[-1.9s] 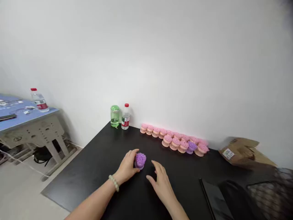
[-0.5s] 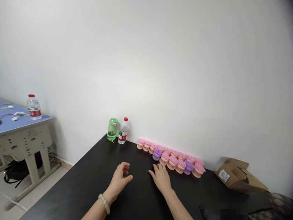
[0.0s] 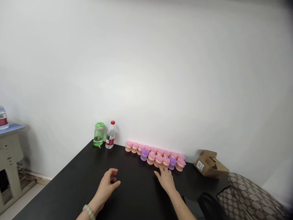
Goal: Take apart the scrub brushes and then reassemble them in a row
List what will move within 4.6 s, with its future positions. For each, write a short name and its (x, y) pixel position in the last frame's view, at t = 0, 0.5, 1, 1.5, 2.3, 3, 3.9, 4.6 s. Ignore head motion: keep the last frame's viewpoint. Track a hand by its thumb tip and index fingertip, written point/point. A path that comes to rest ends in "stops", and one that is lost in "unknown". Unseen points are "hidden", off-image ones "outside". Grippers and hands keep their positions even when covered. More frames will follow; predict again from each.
pink scrub brush (bristle head): (180, 164) (180, 164) (180, 164) (180, 162) (135, 191) (126, 189) (125, 186) (120, 179)
clear plastic brush body: hidden hidden hidden hidden hidden (132, 195) (131, 191) (125, 177)
left hand: (119, 181)/(118, 172) (120, 183)/(119, 173) (120, 182)/(119, 173) (120, 183)/(119, 175) (127, 195)/(127, 181) (133, 197)/(130, 183) (133, 192)/(128, 184) (125, 172)/(121, 177)
right hand: (157, 171)/(158, 164) (152, 174)/(150, 168) outside/(121, 217) (177, 161)/(179, 156) (132, 200)/(131, 181) (125, 211)/(131, 183) (128, 204)/(134, 185) (138, 203)/(136, 191)

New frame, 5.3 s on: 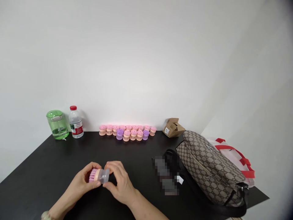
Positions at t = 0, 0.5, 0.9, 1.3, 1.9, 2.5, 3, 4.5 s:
pink scrub brush (bristle head): (94, 175) (96, 174) (94, 175) (94, 176) (88, 169) (90, 170) (79, 166) (60, 150)
peach brush cap: (109, 171) (109, 167) (109, 167) (109, 167) (109, 167) (109, 167) (90, 164) (69, 147)
clear plastic brush body: (104, 176) (105, 177) (105, 175) (105, 175) (116, 165) (118, 167) (95, 165) (78, 147)
left hand: (103, 180)/(101, 170) (103, 175)/(102, 173) (102, 179)/(101, 170) (102, 179)/(101, 170) (98, 168)/(94, 162) (92, 178)/(93, 163) (81, 173)/(80, 156) (96, 181)/(102, 168)
right hand: (102, 185)/(105, 169) (102, 187)/(102, 174) (102, 185)/(104, 173) (101, 184)/(104, 173) (114, 173)/(117, 160) (117, 174)/(116, 162) (93, 170)/(91, 158) (142, 133)/(145, 130)

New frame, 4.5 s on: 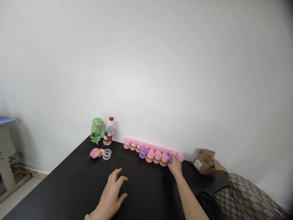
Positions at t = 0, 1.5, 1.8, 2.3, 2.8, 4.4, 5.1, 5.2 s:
purple scrub brush (bristle head): (170, 159) (135, 190) (134, 189) (136, 192) (137, 194) (143, 186) stops
purple brush cap: hidden (122, 192) (121, 191) (123, 194) (124, 209) (133, 195) (153, 178) (150, 179)
clear plastic brush body: hidden (140, 189) (139, 190) (141, 191) (144, 198) (142, 189) (136, 181) (133, 183)
left hand: (122, 195)/(128, 183) (132, 199)/(130, 190) (131, 198)/(129, 189) (133, 202)/(132, 190) (135, 199)/(133, 195) (134, 191)/(129, 187) (128, 180)/(125, 177) (126, 183)/(124, 175)
right hand: (169, 156)/(171, 154) (129, 203)/(135, 178) (128, 205)/(135, 176) (128, 206)/(134, 181) (129, 211)/(132, 185) (128, 201)/(131, 186) (148, 185)/(152, 175) unknown

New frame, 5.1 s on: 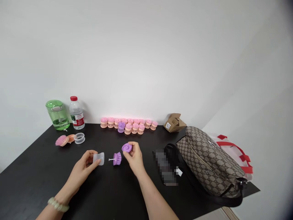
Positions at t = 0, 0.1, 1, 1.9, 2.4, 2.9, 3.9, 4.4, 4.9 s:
purple scrub brush (bristle head): (117, 159) (117, 159) (103, 159) (63, 154) (74, 152) (65, 157) (47, 169) (53, 160) (61, 164)
purple brush cap: (127, 148) (125, 150) (105, 168) (62, 165) (60, 171) (57, 177) (57, 177) (57, 177) (61, 175)
clear plastic brush body: (99, 159) (97, 161) hidden hidden (40, 164) stops
left hand: (100, 158)/(99, 156) (100, 161)/(99, 154) (108, 174)/(111, 157) (62, 172)/(64, 160) (81, 163)/(78, 146) (62, 157)/(60, 154) (51, 164)/(51, 158) (59, 164)/(57, 154) (63, 179)/(58, 157)

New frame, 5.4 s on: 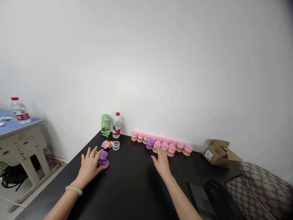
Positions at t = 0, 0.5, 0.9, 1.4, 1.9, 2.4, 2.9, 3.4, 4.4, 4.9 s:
pink scrub brush (bristle head): (157, 145) (152, 154) (144, 170) (145, 174) (144, 172) (145, 175) (149, 172) (147, 175) (144, 178) (144, 178)
peach brush cap: hidden hidden hidden (133, 175) (133, 175) (134, 175) (132, 178) (133, 179) (140, 178) (141, 176)
clear plastic brush body: hidden hidden (138, 173) (138, 174) (137, 173) (138, 174) (134, 170) (132, 171) (135, 174) (136, 174)
left hand: (102, 163)/(103, 150) (125, 170)/(129, 157) (138, 179)/(140, 169) (138, 179)/(137, 174) (138, 178)/(137, 173) (141, 182)/(138, 178) (134, 176)/(137, 165) (136, 179)/(134, 167) (140, 181)/(134, 172) (140, 182)/(133, 172)
right hand: (154, 156)/(153, 148) (153, 155)/(151, 149) (140, 173)/(143, 165) (138, 181)/(141, 167) (139, 180)/(142, 165) (140, 186)/(142, 172) (146, 177)/(148, 167) (146, 181)/(144, 169) (136, 185)/(139, 171) (137, 183)/(141, 168)

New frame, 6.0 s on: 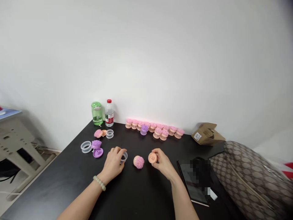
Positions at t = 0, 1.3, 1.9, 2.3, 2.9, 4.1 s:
pink scrub brush (bristle head): (139, 162) hidden (103, 149) (106, 149) stops
peach brush cap: (152, 158) (114, 146) stops
clear plastic brush body: (124, 157) (100, 142) stops
pink scrub brush: (157, 133) (157, 133) (156, 132) (145, 148) (134, 159) (135, 161)
left hand: (122, 161)/(127, 151) (109, 152)/(114, 142) (117, 156)/(123, 146) (125, 162)/(129, 151) (133, 166)/(131, 158) (136, 169)/(130, 159)
right hand: (153, 163)/(151, 154) (120, 149)/(116, 143) (156, 134)/(156, 129) (145, 147)/(146, 143) (135, 158)/(136, 154) (136, 163)/(137, 152)

